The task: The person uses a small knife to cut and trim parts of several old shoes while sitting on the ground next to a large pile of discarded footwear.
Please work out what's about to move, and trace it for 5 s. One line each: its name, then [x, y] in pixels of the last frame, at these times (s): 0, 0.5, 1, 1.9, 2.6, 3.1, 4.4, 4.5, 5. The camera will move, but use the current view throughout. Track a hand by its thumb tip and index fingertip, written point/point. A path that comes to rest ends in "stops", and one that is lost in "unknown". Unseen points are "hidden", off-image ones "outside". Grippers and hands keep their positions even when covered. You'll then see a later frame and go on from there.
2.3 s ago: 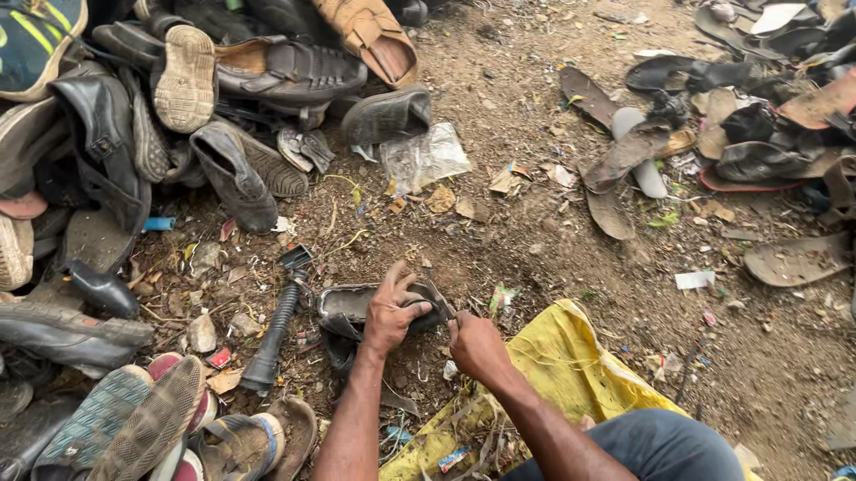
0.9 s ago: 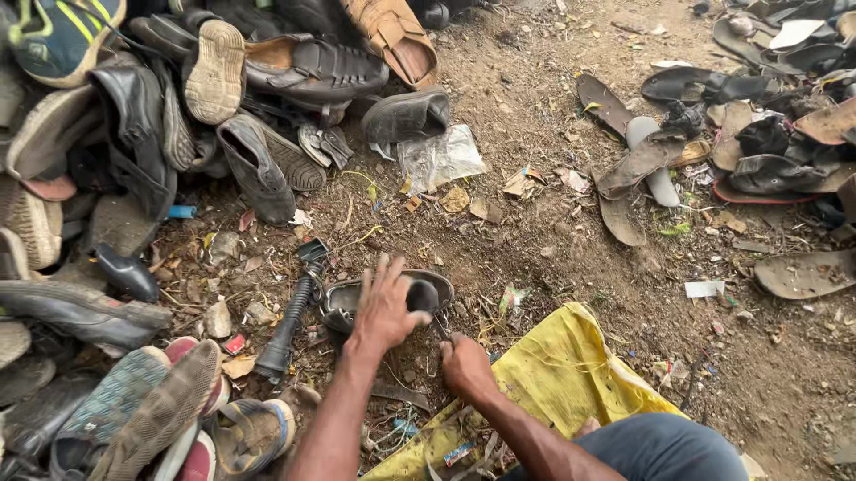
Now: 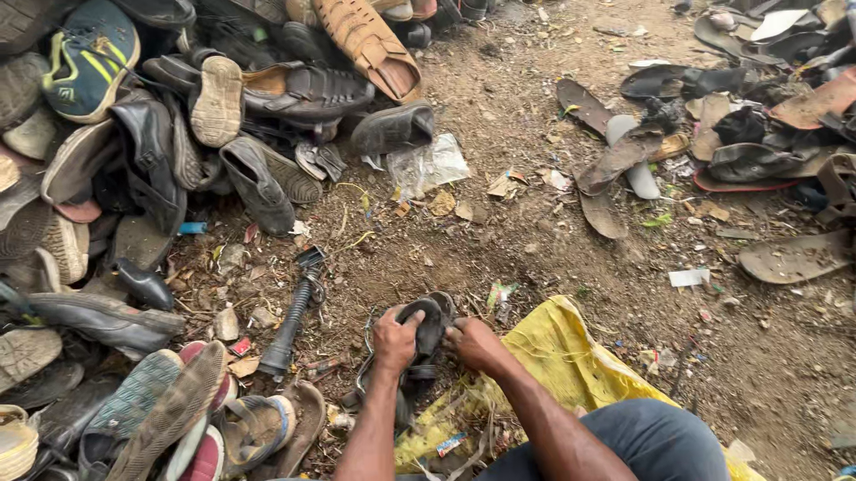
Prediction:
yellow-handled knife: [448, 330] [445, 362] [428, 381] [448, 300] [466, 284] [443, 301] [733, 218] [612, 245] [475, 239]
dark shoe sole: [421, 334] [431, 330] [431, 323] [416, 334] [416, 331] [409, 336] [412, 323] [409, 308] [379, 337]
black shoe upper with insole: [412, 341] [406, 343] [397, 331] [407, 325] [400, 326] [404, 323] hidden hidden hidden
left hand: [421, 312]/[413, 309] [400, 298]/[406, 301] [387, 300]/[397, 319] [407, 319]/[394, 301] [397, 313]/[392, 301] [399, 313]/[393, 303] [407, 361]/[390, 304] [406, 348]/[368, 307] [376, 367]/[355, 314]
right hand: [445, 331]/[448, 340] [447, 361]/[453, 374] [430, 389]/[433, 400] [445, 302]/[449, 293] [456, 287]/[458, 288] [441, 304]/[444, 294] [581, 229]/[598, 222] [551, 251]/[566, 241] [455, 267]/[465, 253]

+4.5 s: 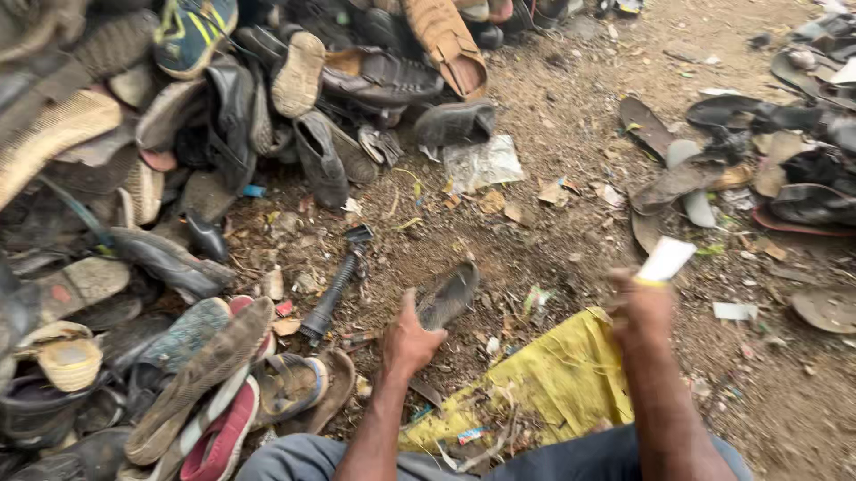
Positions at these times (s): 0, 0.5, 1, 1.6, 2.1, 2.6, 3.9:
yellow-handled knife: [659, 266] [520, 241] [449, 283] [449, 217] [444, 260] [430, 280] [427, 282]
dark shoe sole: [444, 299] [412, 322] [407, 339] [391, 300] [156, 428] hidden hidden
small cream sandal with woven strap: [64, 357] [64, 357] [64, 357] [64, 357] [64, 357] [29, 372] [420, 326]
left hand: [437, 337]/[405, 293] [406, 351]/[392, 297] [382, 381]/[380, 329] [379, 311]/[371, 333] outside [66, 377]/outside [402, 314]/[406, 302]
right hand: [596, 263]/[611, 256] [497, 265]/[508, 253] [440, 305]/[441, 301] [441, 247]/[454, 247] [446, 286]/[447, 283] [426, 301]/[434, 296] [430, 300]/[419, 304]

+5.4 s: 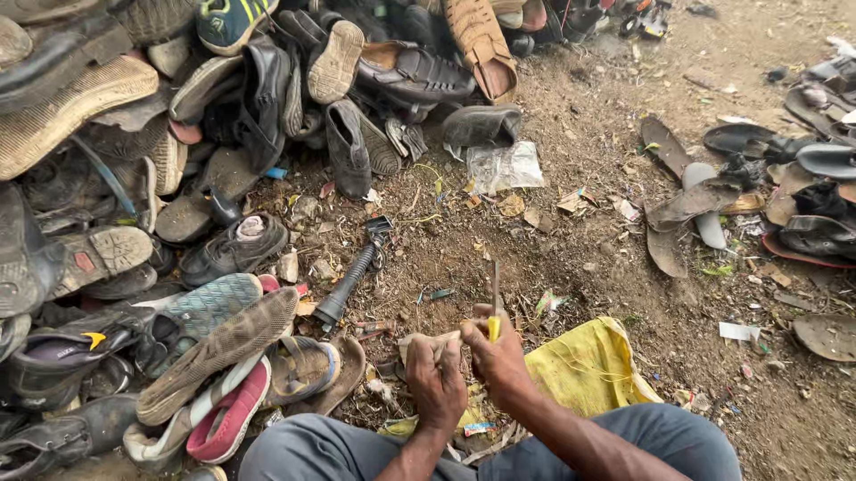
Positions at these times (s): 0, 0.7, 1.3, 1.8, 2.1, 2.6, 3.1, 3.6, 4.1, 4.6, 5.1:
yellow-handled knife: [495, 305] [477, 308] [464, 299] [425, 350] [423, 348] [463, 297] [477, 301] [477, 290] [473, 283] [455, 287] [474, 326]
small cream sandal with woven strap: [431, 347] [436, 335] [442, 320] [391, 352] [392, 347] [426, 312] [431, 309] [451, 288] [456, 289] [428, 287] [410, 297]
white sole with dark grid: hidden hidden hidden [342, 300] [347, 288] [435, 284] [435, 284] [486, 265] [473, 269] [462, 272] [457, 284]
left hand: [449, 344]/[447, 354] [451, 342]/[446, 340] [442, 323]/[437, 317] [296, 290]/[310, 290] [309, 289]/[327, 305] [390, 317]/[389, 281] [422, 285]/[417, 297] [474, 323]/[426, 291] [466, 314]/[429, 297] [452, 303]/[436, 329] [430, 307]/[433, 334]
right hand: [464, 328]/[476, 312] [467, 342]/[460, 308] [457, 309]/[451, 334] [414, 373]/[419, 390] [412, 370]/[430, 388] [449, 305]/[454, 325] [453, 307]/[458, 295] [461, 302]/[460, 306] [466, 290]/[466, 275] [451, 297]/[443, 294] [481, 330]/[471, 323]

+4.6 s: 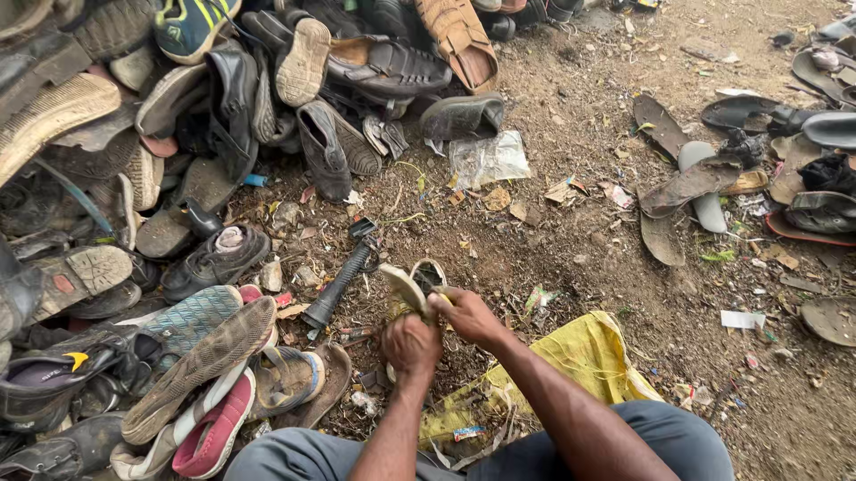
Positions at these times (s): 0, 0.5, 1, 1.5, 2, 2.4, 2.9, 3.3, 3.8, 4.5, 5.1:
yellow-handled knife: [439, 290] [462, 328] [443, 350] [428, 340] [429, 344] [471, 311] [479, 286] [480, 287] [480, 287] [480, 287] [489, 277]
small cream sandal with woven strap: [407, 294] [388, 305] [382, 308] [378, 308] [375, 312] [393, 308] [407, 297] [398, 350] [416, 286] [417, 315] [409, 316]
white sole with dark grid: [427, 287] [425, 298] [425, 300] [419, 298] [418, 301] [434, 297] [457, 303] [427, 366] [463, 297] [468, 334] [423, 294]
left hand: [438, 306]/[423, 333] [416, 310]/[422, 337] [407, 310]/[419, 337] [399, 308]/[415, 332] [395, 310]/[413, 331] [410, 316]/[423, 332] [418, 310]/[428, 322] [368, 281]/[372, 293] [431, 310]/[428, 321] [460, 350]/[434, 288] [417, 305]/[394, 304]
right hand: [434, 300]/[427, 298] [466, 333]/[458, 326] [448, 364]/[442, 355] [438, 366]/[433, 362] [439, 369]/[439, 354] [452, 322]/[472, 309] [438, 319]/[435, 329] [428, 388]/[422, 369] [462, 300]/[460, 301] [456, 300]/[437, 304] [495, 299]/[495, 292]

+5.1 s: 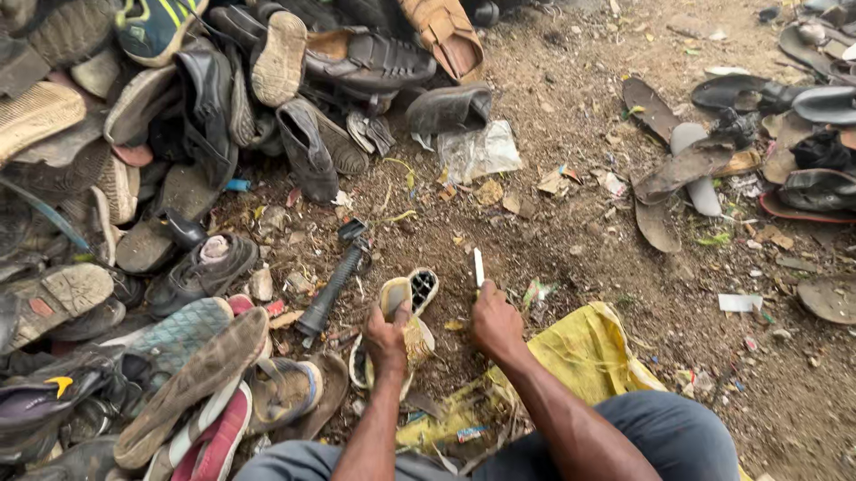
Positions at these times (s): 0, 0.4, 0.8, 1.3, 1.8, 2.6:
yellow-handled knife: [479, 277] [422, 320] [427, 333] [432, 340] [429, 334] [412, 330]
small cream sandal with woven strap: [401, 321] [396, 327] [393, 326] [391, 328] [391, 331] [386, 335]
left hand: [408, 308]/[386, 309] [390, 305]/[390, 308] [383, 303]/[386, 305] [378, 302]/[385, 305] [382, 305]/[388, 307] [365, 305]/[375, 301]
right hand: [487, 297]/[486, 290] [435, 328]/[429, 316] [447, 348]/[436, 340] [449, 343]/[435, 337] [446, 337]/[431, 330] [435, 339]/[421, 331]

